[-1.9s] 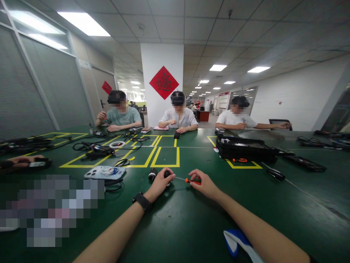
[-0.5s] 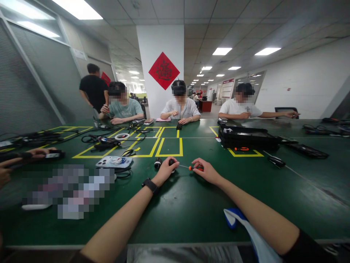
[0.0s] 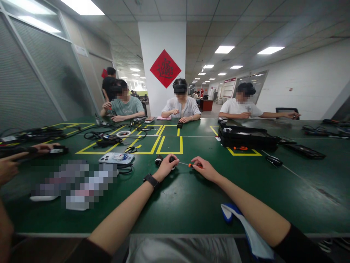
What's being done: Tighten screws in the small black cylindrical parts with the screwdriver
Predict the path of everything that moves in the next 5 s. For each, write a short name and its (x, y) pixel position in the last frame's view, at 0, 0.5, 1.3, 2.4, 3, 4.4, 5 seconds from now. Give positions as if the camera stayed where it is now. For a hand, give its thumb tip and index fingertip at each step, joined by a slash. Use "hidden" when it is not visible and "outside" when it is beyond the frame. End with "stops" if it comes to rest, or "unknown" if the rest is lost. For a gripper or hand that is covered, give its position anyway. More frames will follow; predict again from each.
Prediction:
right hand: (194, 166)/(192, 162) (193, 168)/(192, 165) (196, 167)/(194, 167) (197, 168)/(196, 165) stops

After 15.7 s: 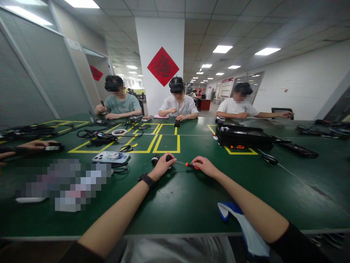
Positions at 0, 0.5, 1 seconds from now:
right hand: (194, 164)/(193, 164) (192, 170)/(191, 164) (196, 168)/(195, 167)

